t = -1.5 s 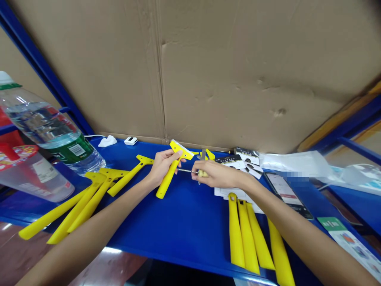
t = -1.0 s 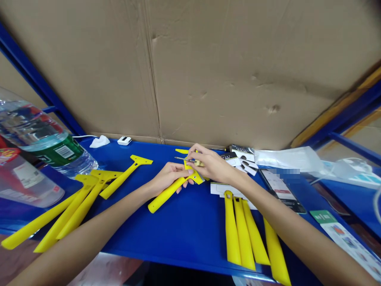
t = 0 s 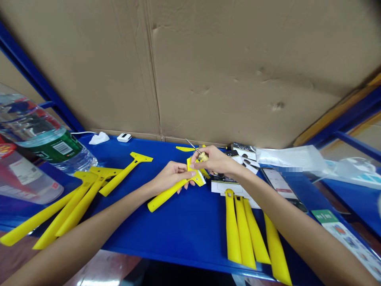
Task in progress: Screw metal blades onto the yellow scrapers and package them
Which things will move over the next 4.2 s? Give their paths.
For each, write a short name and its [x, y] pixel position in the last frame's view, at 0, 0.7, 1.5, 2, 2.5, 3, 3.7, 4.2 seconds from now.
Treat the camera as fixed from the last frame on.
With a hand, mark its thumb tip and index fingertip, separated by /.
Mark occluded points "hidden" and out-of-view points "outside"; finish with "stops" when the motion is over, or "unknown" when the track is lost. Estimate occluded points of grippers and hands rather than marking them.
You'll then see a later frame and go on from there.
yellow scraper with metal blade: [179, 185] [179, 181] [186, 164] [187, 163] [187, 162] [155, 150] [169, 165] [172, 168]
black and cream screwdriver: [202, 156] [202, 154] [209, 149] [209, 149] [209, 148] [210, 153] [214, 176] [211, 176]
left hand: [199, 174]/[196, 179] [198, 169]/[195, 167] [184, 171]/[198, 163] [182, 170]/[197, 162] [181, 168]/[193, 162] [163, 138]/[157, 132] [179, 153]/[175, 146] [184, 157]/[179, 150]
right hand: [192, 167]/[194, 164] [189, 161]/[194, 163] [193, 153]/[195, 151] [193, 152]/[193, 153] [192, 149]/[194, 154] [196, 155]/[198, 157] [210, 178]/[208, 179] [209, 175]/[207, 175]

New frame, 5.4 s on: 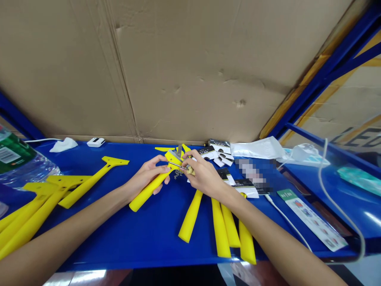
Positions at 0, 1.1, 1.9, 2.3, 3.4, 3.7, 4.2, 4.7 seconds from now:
yellow scraper with metal blade: [158, 180] [156, 179] [148, 167] [148, 168] [150, 170] [150, 170] [149, 169] [151, 172]
black and cream screwdriver: [189, 169] [195, 162] [203, 142] [214, 133] [190, 154] [195, 154] [190, 151] [193, 153]
left hand: [171, 166]/[168, 163] [170, 167]/[169, 161] [158, 154]/[154, 149] [158, 155]/[154, 150] [161, 156]/[156, 150] [161, 157]/[158, 151] [161, 156]/[157, 150] [164, 160]/[161, 153]
right hand: [184, 170]/[183, 168] [180, 164]/[186, 165] [202, 146]/[201, 133] [212, 141]/[218, 134] [192, 155]/[194, 154] [192, 152]/[197, 153] [191, 156]/[197, 146] [193, 152]/[200, 145]

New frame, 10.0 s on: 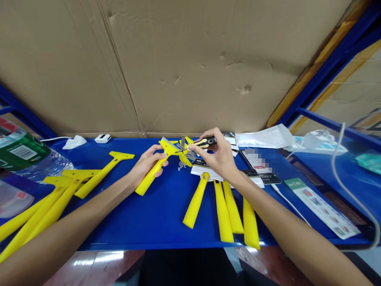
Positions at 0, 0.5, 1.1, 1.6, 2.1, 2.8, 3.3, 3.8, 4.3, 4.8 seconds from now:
yellow scraper with metal blade: [156, 167] [154, 163] [145, 156] [146, 158] [156, 167] [159, 174] stops
black and cream screwdriver: [193, 146] [192, 143] [198, 148] [199, 147] [212, 134] [201, 143] [200, 144] [198, 146] [197, 147] [194, 152]
left hand: [169, 155]/[164, 149] [165, 151]/[159, 145] [152, 144]/[149, 136] [156, 145]/[154, 137] [168, 155]/[169, 151] [173, 166]/[177, 163] stops
right hand: [190, 148]/[201, 140] [192, 147]/[200, 138] [195, 145]/[202, 129] [196, 143]/[203, 129] [216, 127]/[230, 118] [202, 136]/[214, 125] [201, 137]/[213, 126] [198, 144]/[208, 129] [197, 146]/[208, 131] [193, 154]/[202, 135]

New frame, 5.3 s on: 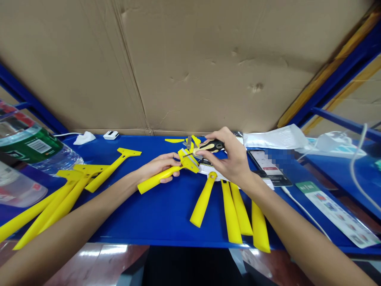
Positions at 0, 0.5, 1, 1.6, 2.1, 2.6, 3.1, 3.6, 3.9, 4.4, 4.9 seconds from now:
black and cream screwdriver: [202, 149] [198, 148] [199, 147] [204, 146] [201, 145] [204, 147] [203, 144] [206, 143] [204, 142] [204, 148] [199, 145]
left hand: [184, 164]/[182, 160] [182, 162]/[180, 158] [182, 161]/[180, 158] [184, 162]/[181, 158] [182, 160]/[180, 156] [182, 161]/[180, 156] [182, 159]/[180, 156] [182, 160]/[180, 155] [182, 159]/[179, 155] [183, 159]/[180, 154] [180, 157]/[177, 153]
right hand: [199, 153]/[204, 135] [198, 154]/[199, 131] [197, 154]/[203, 127] [201, 149]/[207, 135] [201, 151]/[207, 132] [199, 150]/[210, 132] [201, 150]/[209, 130] [202, 147]/[214, 127] [202, 148]/[212, 125] [201, 151]/[208, 131] [201, 149]/[202, 140]

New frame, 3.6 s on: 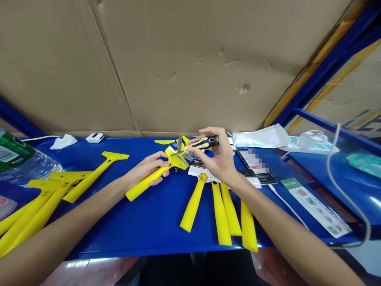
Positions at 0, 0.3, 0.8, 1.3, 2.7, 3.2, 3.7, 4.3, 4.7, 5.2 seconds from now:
yellow scraper with metal blade: [156, 174] [155, 173] [156, 175] [154, 173] [155, 175] [155, 175] [152, 175] [115, 170] [132, 171] [154, 176]
black and cream screwdriver: [194, 146] [192, 145] [192, 151] [187, 148] [190, 150] [193, 151] [213, 156] [295, 177] [274, 175] [266, 161]
left hand: [171, 163]/[169, 158] [171, 162]/[168, 158] [172, 162]/[169, 157] [169, 160]/[166, 156] [171, 160]/[163, 155] [170, 159]/[161, 153] [165, 159]/[159, 151] [111, 153]/[115, 130] [138, 158]/[138, 139] [166, 160]/[164, 148]
right hand: [190, 150]/[201, 130] [190, 151]/[199, 128] [189, 154]/[196, 134] [189, 153]/[189, 143] [183, 152]/[194, 147] [186, 156]/[199, 148] [215, 163]/[221, 161] [286, 185]/[286, 183] [267, 183]/[272, 188] [260, 166]/[267, 172]

